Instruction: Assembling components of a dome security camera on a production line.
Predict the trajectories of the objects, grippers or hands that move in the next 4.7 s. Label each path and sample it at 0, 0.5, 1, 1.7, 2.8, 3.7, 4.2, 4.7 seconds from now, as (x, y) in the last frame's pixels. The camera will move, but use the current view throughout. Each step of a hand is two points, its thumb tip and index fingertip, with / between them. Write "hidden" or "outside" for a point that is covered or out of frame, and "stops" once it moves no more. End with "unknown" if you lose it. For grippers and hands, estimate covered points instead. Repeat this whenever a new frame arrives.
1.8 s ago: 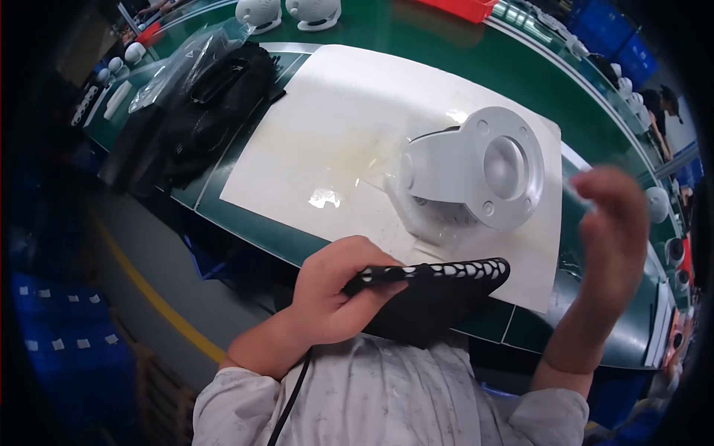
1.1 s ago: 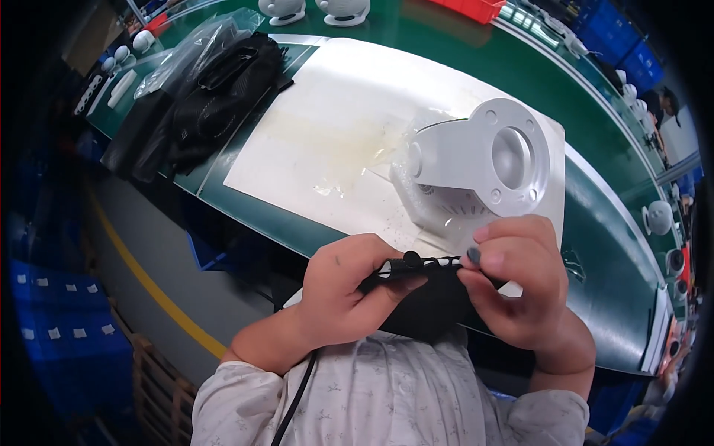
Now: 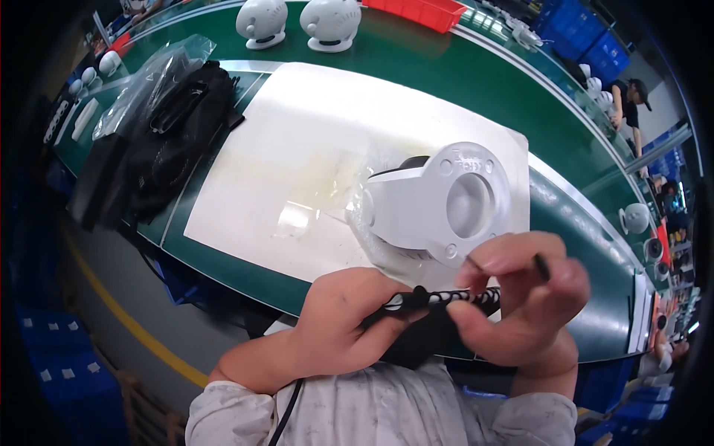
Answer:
black sheet of adhesive pads: (424, 323) (449, 315) (419, 305) (407, 309) (403, 316) (421, 305) (416, 303) (403, 274)
white dome camera: (441, 204) (440, 203) (439, 194) (420, 192) (415, 212) (449, 197) (568, 130) (583, 154)
white dome camera: (330, 22) (330, 22) (330, 22) (330, 22) (330, 22) (330, 22) (330, 22) (476, 51)
small round black pad: hidden (555, 129) (488, 142) (444, 175) (449, 168) (436, 166) hidden hidden
left hand: (403, 312)/(404, 296) (414, 307)/(417, 288) (393, 291)/(404, 280) (392, 289)/(405, 275) (393, 279)/(404, 268) (390, 274)/(401, 264) (400, 282)/(403, 266) (371, 264)/(371, 243)
right hand: (462, 305)/(517, 260) (523, 194)/(564, 107) (503, 190)/(516, 119) (468, 190)/(461, 120) (452, 282)/(454, 279) (509, 249)/(509, 202) (557, 155)/(559, 149) (462, 103)/(467, 92)

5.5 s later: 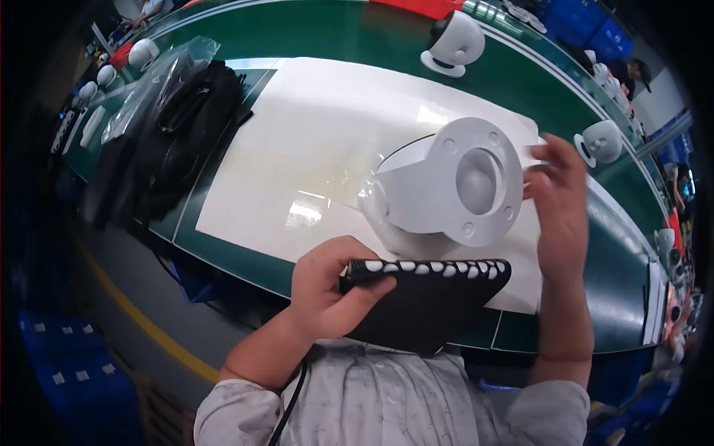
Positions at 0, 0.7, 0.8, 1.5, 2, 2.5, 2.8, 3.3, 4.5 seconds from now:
black sheet of adhesive pads: (424, 299) (418, 307) (419, 309) (425, 304) (440, 297) (439, 294) (438, 297) (434, 296) (437, 285)
small round black pad: hidden hidden hidden hidden (493, 151) (486, 135) (489, 142) (492, 134) (488, 131)
small round black pad: hidden hidden hidden hidden (498, 125) (483, 141) (448, 157) (455, 147) (445, 144)
left hand: (382, 283)/(373, 265) (386, 300)/(369, 281) (387, 302)/(369, 286) (401, 303)/(392, 293) (414, 283)/(426, 262) (417, 279)/(426, 264) (418, 281)/(427, 263) (417, 277)/(425, 259) (433, 265)/(417, 254)
right hand: (537, 178)/(540, 146) (485, 291)/(489, 270) (492, 285)/(500, 265) (484, 317)/(497, 311) (505, 151)/(541, 69) (492, 162)/(517, 75) (474, 159)/(450, 92) (487, 218)/(494, 205) (494, 239)/(503, 233)

